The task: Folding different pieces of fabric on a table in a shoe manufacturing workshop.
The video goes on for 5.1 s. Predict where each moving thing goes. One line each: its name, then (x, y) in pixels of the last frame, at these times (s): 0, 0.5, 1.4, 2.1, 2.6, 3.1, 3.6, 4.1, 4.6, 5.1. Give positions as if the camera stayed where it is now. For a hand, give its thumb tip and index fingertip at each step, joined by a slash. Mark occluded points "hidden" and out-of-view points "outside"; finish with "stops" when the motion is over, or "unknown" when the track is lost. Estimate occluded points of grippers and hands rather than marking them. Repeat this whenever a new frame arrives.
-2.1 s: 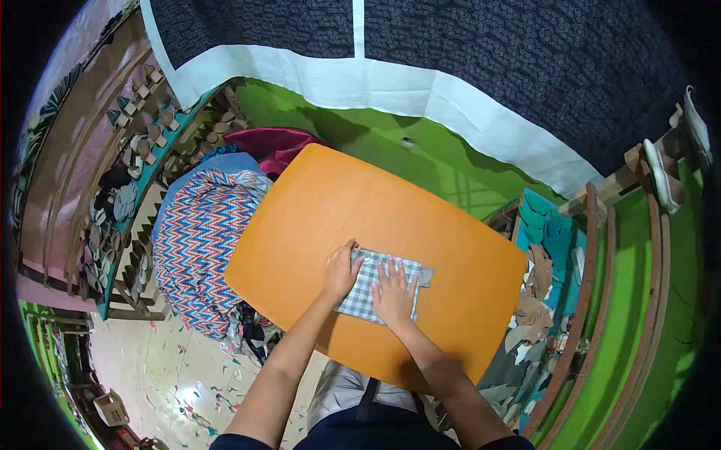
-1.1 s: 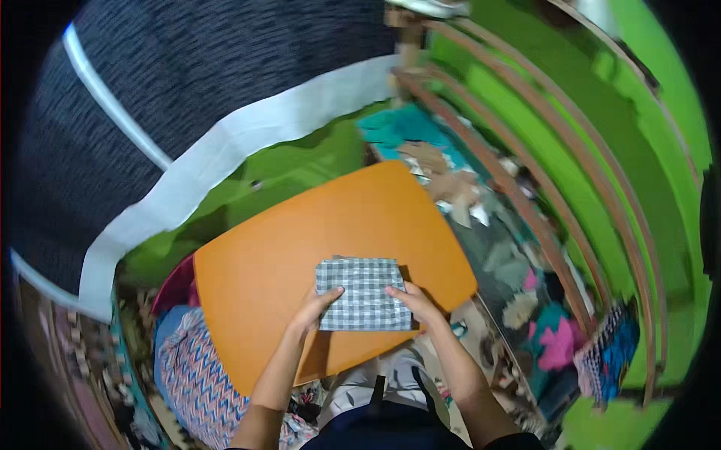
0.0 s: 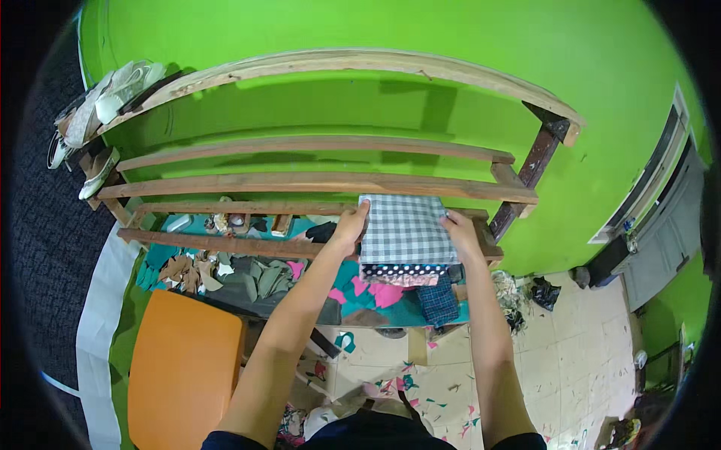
gray and white checkered cloth: (406, 229) (416, 209) (415, 219) (305, 285) stops
left hand: (366, 201)/(371, 215) (368, 198)/(359, 198) (397, 223)/(393, 207) (204, 356)/(202, 353) outside outside outside outside unknown
right hand: (440, 220)/(441, 212) (438, 210)/(442, 201) (407, 225)/(408, 209) (221, 345)/(214, 332) outside outside outside outside outside (250, 436)/(258, 439)

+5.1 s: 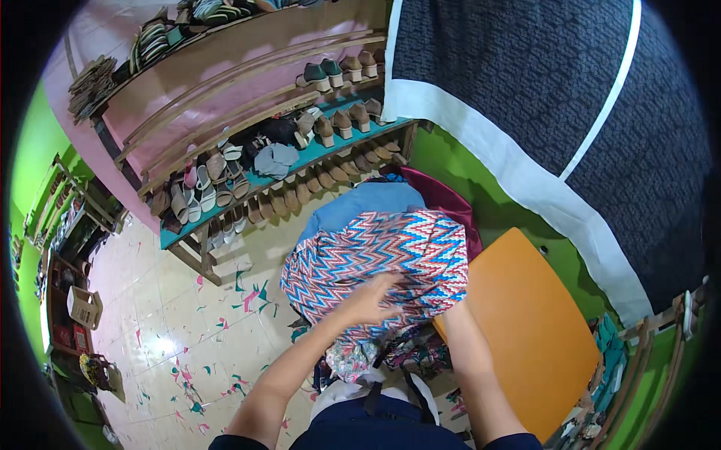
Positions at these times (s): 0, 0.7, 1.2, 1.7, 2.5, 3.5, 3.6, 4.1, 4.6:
multicolored zigzag fabric: (377, 268) (404, 298) (492, 306) (510, 366) (554, 377) (530, 368) (529, 370) (505, 389) (473, 443)
left hand: (397, 312)/(397, 275) (393, 277)/(392, 270) (542, 359)/(559, 342) (505, 349)/(504, 336) (542, 287)/(543, 290) (486, 326)/(481, 318) (478, 329)/(475, 322) (423, 339)/(426, 337) outside
right hand: (454, 369)/(444, 369) (427, 328)/(415, 327) (552, 328)/(538, 328) (570, 382)/(558, 380) (632, 393)/(636, 382) (565, 412)/(561, 403) (561, 418)/(556, 408) outside/(525, 447) outside

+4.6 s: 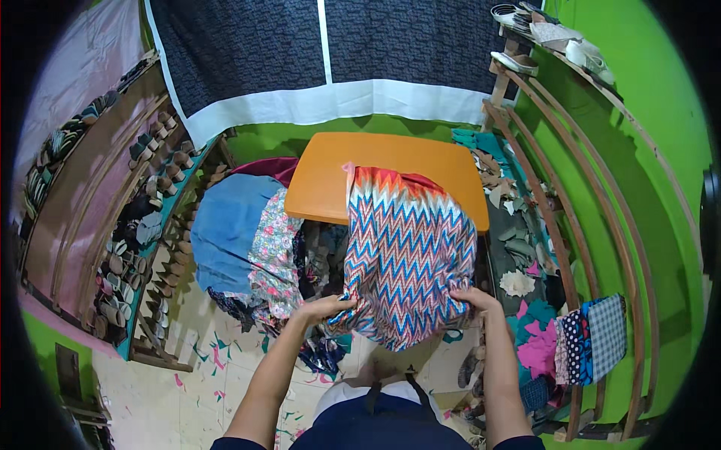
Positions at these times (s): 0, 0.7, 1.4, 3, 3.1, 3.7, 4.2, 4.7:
multicolored zigzag fabric: (407, 256) (419, 320) (397, 298) (397, 208) (397, 207) (392, 175) (392, 172) (386, 178)
left hand: (360, 300)/(363, 307) (361, 276)/(366, 287) (274, 259)/(276, 261) (323, 156)/(321, 156) (325, 153)/(323, 153) (329, 119)/(326, 121) (316, 144)/(308, 138) (338, 193)/(324, 185)
right hand: (451, 293)/(446, 288) (490, 307)/(484, 302) (524, 265)/(522, 257) (471, 167)/(472, 165) (467, 165)/(468, 163) (461, 139)/(461, 138) (464, 145)/(469, 141) (408, 187)/(413, 177)

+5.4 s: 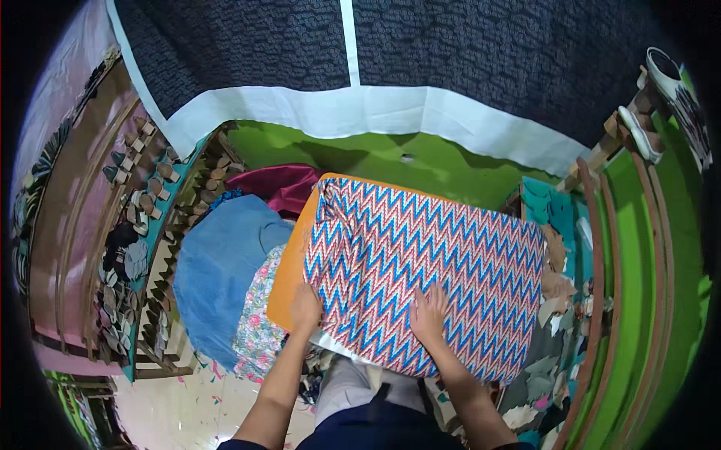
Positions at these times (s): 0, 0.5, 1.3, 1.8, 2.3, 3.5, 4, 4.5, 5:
multicolored zigzag fabric: (419, 276) (401, 278) (383, 287) (391, 284) (394, 282) (386, 275) (393, 279) (446, 288) (452, 301)
left hand: (315, 288)/(310, 292) (284, 297)/(279, 300) (254, 316)/(249, 307) (295, 241)/(296, 233) (323, 210)/(323, 207) (312, 210)/(307, 211) (311, 194)/(306, 191) (429, 215)/(429, 222) (445, 248)/(459, 225)
right hand: (414, 304)/(421, 289) (355, 324)/(362, 302) (334, 358)/(330, 345) (346, 305)/(349, 290) (367, 221)/(372, 205) (284, 334)/(281, 299) (304, 320)/(301, 310) (417, 337)/(423, 331) (420, 358)/(446, 358)

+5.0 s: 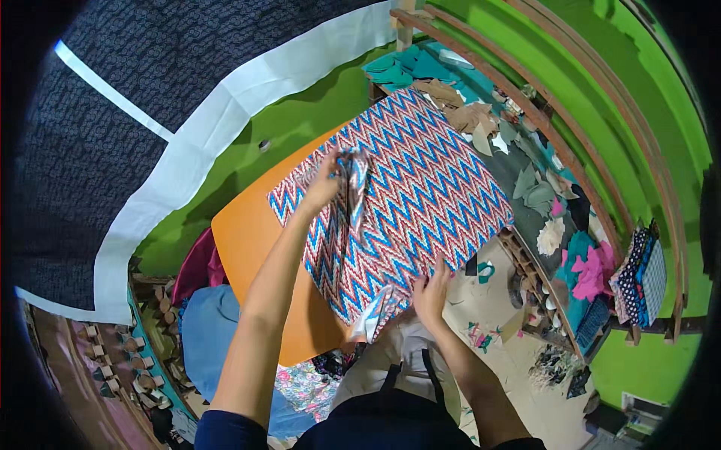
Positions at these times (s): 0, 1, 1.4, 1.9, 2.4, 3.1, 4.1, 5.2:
multicolored zigzag fabric: (389, 214) (387, 210) (386, 200) (402, 195) (368, 191) (230, 179) (330, 247) (324, 238)
left hand: (338, 182)/(332, 153) (307, 232)/(300, 222) (335, 293)/(345, 271) (306, 233)/(307, 221) (226, 239)/(223, 228) (148, 245)/(140, 237) (316, 344)/(311, 336) (258, 247)/(256, 250)
right hand: (416, 280)/(435, 259) (419, 304)/(430, 293) (362, 310)/(367, 294) (409, 267)/(412, 256) (410, 202)/(401, 190) (249, 80)/(239, 77) (418, 181)/(413, 183) (294, 127)/(294, 125)

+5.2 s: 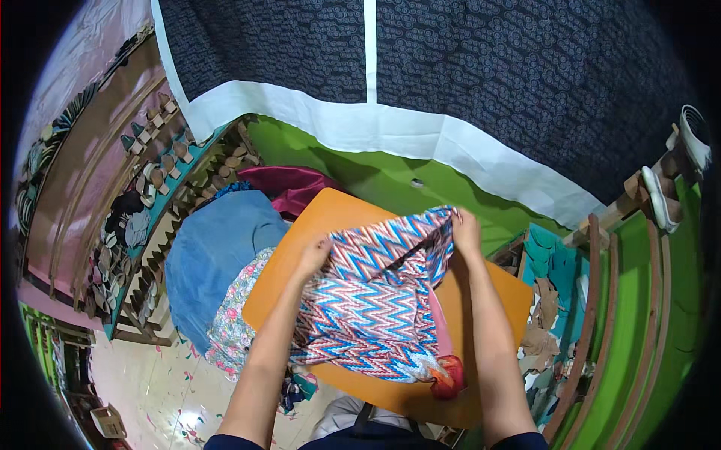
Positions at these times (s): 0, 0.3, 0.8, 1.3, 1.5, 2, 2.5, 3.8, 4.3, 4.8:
multicolored zigzag fabric: (374, 299) (371, 295) (363, 299) (358, 320) (357, 323) (369, 297) (383, 258) (387, 262) (379, 264) (386, 324)
left hand: (335, 246)/(331, 244) (357, 303)/(353, 280) (322, 356)/(327, 347) (291, 373)/(296, 364) (295, 374)/(293, 357) (287, 277)/(286, 268) (315, 199)/(315, 188) (346, 290)/(356, 279) (322, 292)/(320, 290) (278, 290)/(280, 278)
right hand: (452, 218)/(453, 215) (413, 277)/(419, 259) (410, 374)/(412, 363) (431, 387)/(429, 377) (434, 386)/(435, 371) (472, 310)/(469, 304) (482, 236)/(483, 226) (389, 306)/(403, 280) (461, 309)/(459, 298) (510, 329)/(510, 311)

